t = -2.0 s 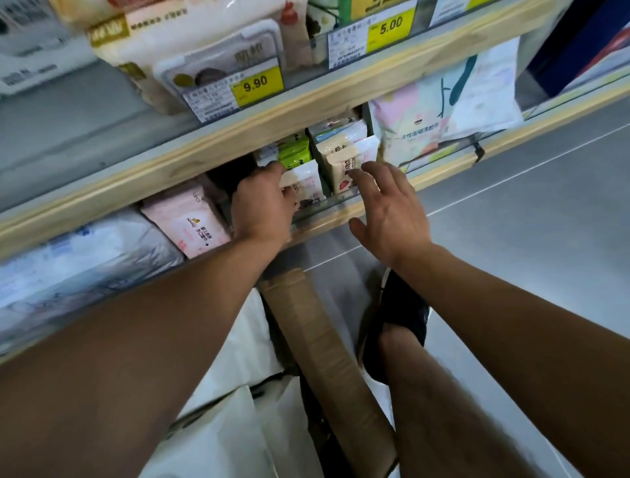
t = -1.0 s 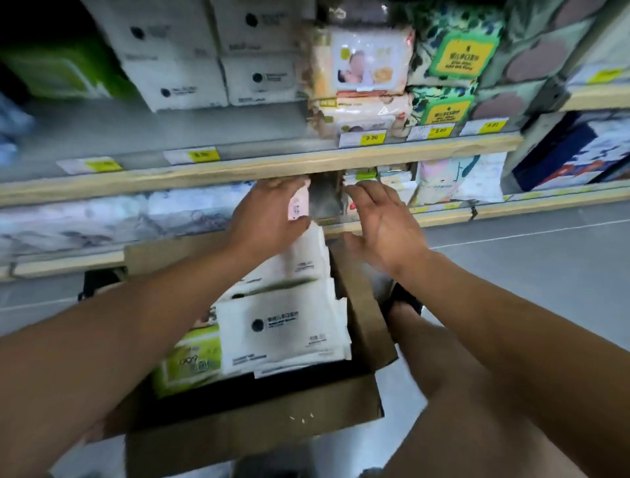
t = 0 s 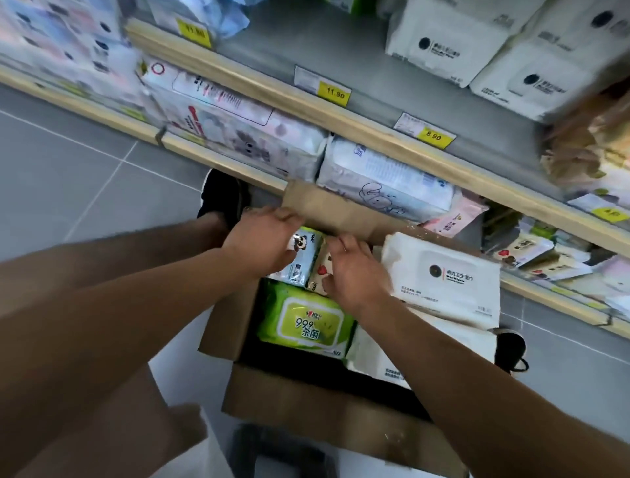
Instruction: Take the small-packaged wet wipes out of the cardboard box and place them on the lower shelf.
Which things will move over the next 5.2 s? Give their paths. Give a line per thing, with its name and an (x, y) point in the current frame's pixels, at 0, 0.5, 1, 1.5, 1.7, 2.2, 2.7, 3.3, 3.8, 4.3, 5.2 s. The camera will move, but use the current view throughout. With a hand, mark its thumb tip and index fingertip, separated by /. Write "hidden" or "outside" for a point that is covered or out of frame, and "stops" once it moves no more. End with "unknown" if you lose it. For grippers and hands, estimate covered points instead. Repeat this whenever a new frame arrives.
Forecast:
small blue panda wipes packet: (298, 254) (302, 258) (294, 262) (351, 245) (432, 249) (594, 296) (557, 276) (537, 264) (547, 257) (535, 262) (548, 263)
small beige wipes packet: (322, 268) (323, 269) (323, 271) (408, 252) (503, 263) outside (602, 286) (559, 272) (554, 270) (561, 274) (579, 277)
left hand: (293, 251)/(300, 220) (292, 259)/(303, 221) (289, 249)/(291, 242) (334, 239)/(340, 227) (417, 242)/(426, 229) (594, 288)/(603, 274) (555, 270)/(562, 263) (538, 260)/(541, 253) (548, 254)/(548, 245) (534, 256)/(537, 249) (547, 258)/(548, 245)
right hand: (325, 276)/(330, 238) (328, 278)/(334, 239) (344, 265)/(335, 247) (450, 260)/(446, 245) (556, 284)/(557, 274) outside outside (586, 284)/(578, 275) (572, 284)/(571, 269) (558, 286)/(574, 268) (570, 295)/(590, 271)

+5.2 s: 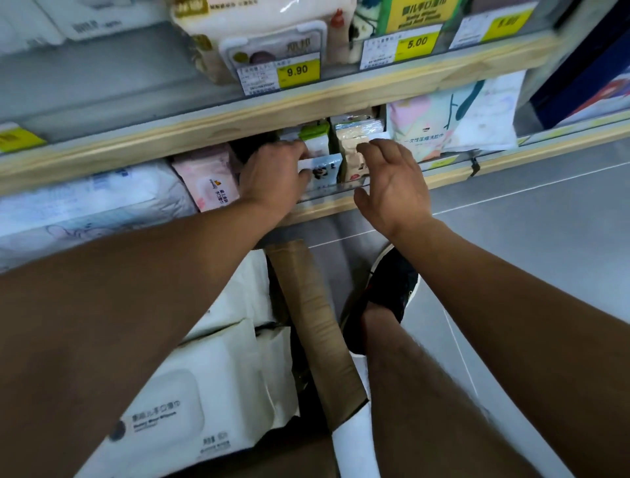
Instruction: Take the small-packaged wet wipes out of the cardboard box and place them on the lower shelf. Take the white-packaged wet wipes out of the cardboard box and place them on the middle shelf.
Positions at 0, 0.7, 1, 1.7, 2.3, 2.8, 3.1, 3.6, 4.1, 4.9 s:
white wet wipes pack: (167, 409) (167, 409) (167, 409) (165, 417) (183, 477) (228, 402) (232, 393) (239, 404) (214, 399) outside
white wet wipes pack: (231, 296) (231, 296) (231, 296) (231, 296) (231, 296) (185, 274) (201, 268) (182, 303) (99, 315) outside
left hand: (311, 167)/(306, 152) (88, 356)/(99, 298) outside (102, 452)/(88, 418) outside/(86, 445) (79, 345)/(70, 281) (158, 321)/(157, 259) (141, 368)/(154, 320) (63, 404)/(40, 293) outside
right hand: (362, 190)/(364, 148) (161, 372)/(155, 293) (96, 457)/(90, 381) (113, 454)/(115, 371) outside/(163, 414) (202, 462)/(163, 361) (202, 448)/(161, 349) (214, 454)/(163, 365) (180, 455)/(148, 348) outside

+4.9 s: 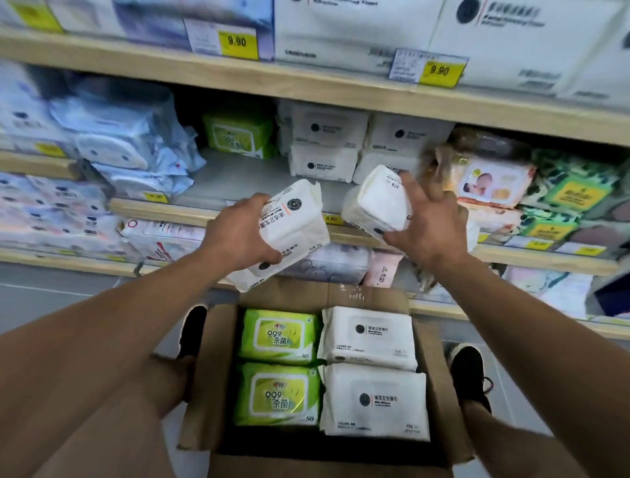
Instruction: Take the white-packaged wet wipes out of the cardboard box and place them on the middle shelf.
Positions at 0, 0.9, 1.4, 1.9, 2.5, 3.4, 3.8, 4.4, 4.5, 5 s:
white wet wipes pack: (406, 212) (393, 181) (390, 180) (389, 181) (394, 180) (386, 191) stops
white wet wipes pack: (279, 234) (295, 198) (300, 197) (311, 169) (323, 170) (323, 184) stops
white wet wipes pack: (375, 401) (375, 401) (375, 401) (375, 401) (375, 401) (375, 401) (375, 401) (375, 401) (375, 401) (386, 428)
left hand: (285, 262)/(270, 201) (300, 222)/(296, 174) (301, 221)/(302, 170) (310, 189)/(317, 143) (321, 188)/(336, 150) (343, 255)/(346, 218) (342, 366)/(345, 325) (344, 421)/(345, 363) (343, 422)/(351, 366) (325, 432)/(345, 391)
right hand: (384, 231)/(405, 171) (385, 200)/(379, 157) (397, 187)/(396, 154) (383, 197)/(388, 162) (372, 202)/(379, 164) (366, 287)/(375, 244) (369, 393)/(374, 340) (374, 430)/(382, 380) (377, 425)/(382, 376) (369, 443)/(369, 391)

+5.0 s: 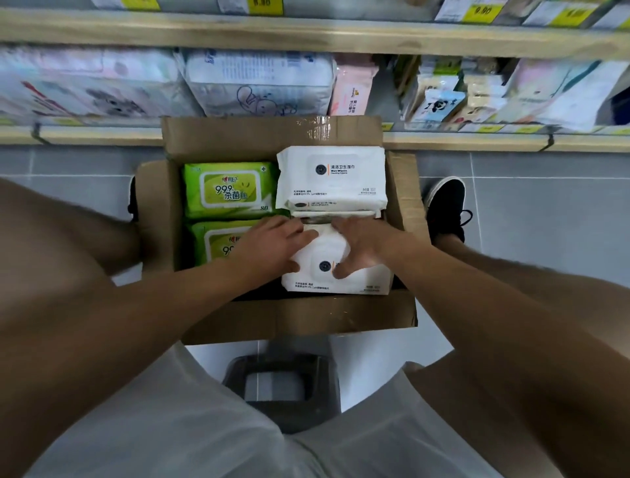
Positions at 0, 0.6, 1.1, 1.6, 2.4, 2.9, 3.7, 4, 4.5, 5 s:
white wet wipes pack: (337, 262) (349, 250) (348, 260) (350, 253) (366, 44) outside outside outside outside outside
white wet wipes pack: (332, 177) (336, 177) (337, 200) (334, 186) outside outside outside outside outside outside
left hand: (289, 272)/(306, 234) (317, 170)/(314, 129) (330, 207)/(328, 177) (329, 209)/(326, 163) (154, 56)/outside outside outside outside outside outside
right hand: (331, 277)/(335, 232) (350, 273)/(353, 219) (347, 273)/(349, 227) (349, 273)/(343, 216) (331, 73)/outside outside outside outside outside outside

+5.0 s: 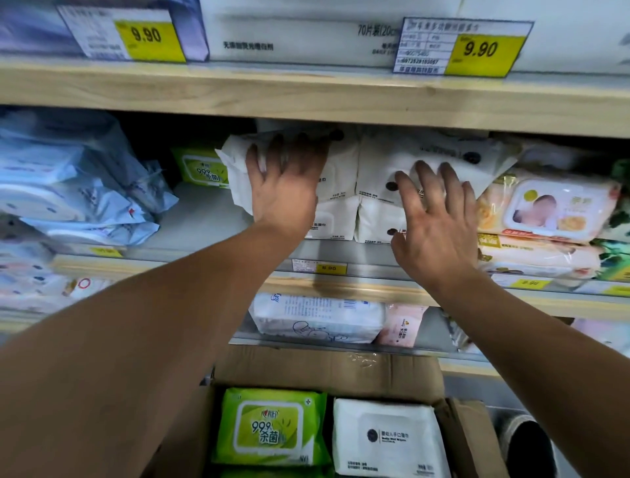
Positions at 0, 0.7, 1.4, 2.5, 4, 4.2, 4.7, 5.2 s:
white baby wipes pack: outside outside outside outside outside outside outside (412, 477)
white baby wipes pack: (389, 439) (389, 439) (389, 439) (389, 439) (394, 458) (395, 464) (395, 447) (315, 386)
left hand: (302, 198)/(319, 139) (313, 189)/(324, 129) (340, 322)/(338, 263) outside outside/(371, 425) outside/(379, 428) outside/(375, 412) (295, 436)/(287, 338)
right hand: (405, 235)/(406, 175) (400, 233)/(405, 171) (388, 360)/(391, 288) outside outside outside outside outside/(419, 471)

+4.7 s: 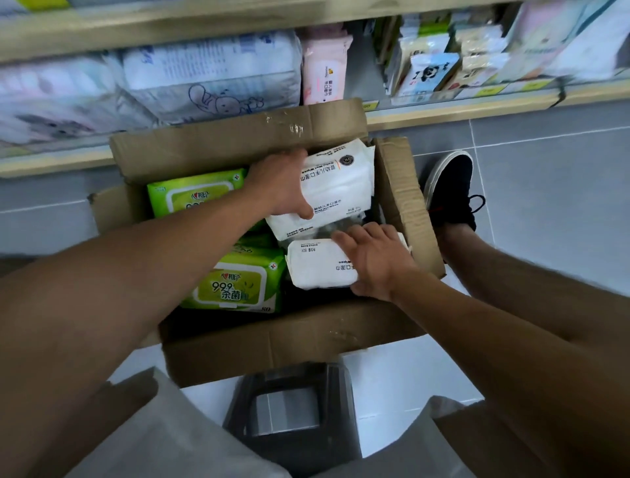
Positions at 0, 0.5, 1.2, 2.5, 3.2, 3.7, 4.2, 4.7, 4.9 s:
white baby wipes pack: (343, 261) (328, 228) outside outside outside outside outside stops
white baby wipes pack: (320, 189) (197, 121) outside outside outside outside outside stops
left hand: (311, 221)/(301, 167) (190, 174)/(143, 71) (73, 47)/outside outside outside outside (179, 13)/outside (293, 206)/(292, 160) (300, 236)/(303, 198)
right hand: (350, 282)/(332, 228) (335, 259)/(328, 185) (313, 14)/outside outside outside outside (284, 52)/outside (336, 220)/(337, 171) (345, 246)/(345, 203)

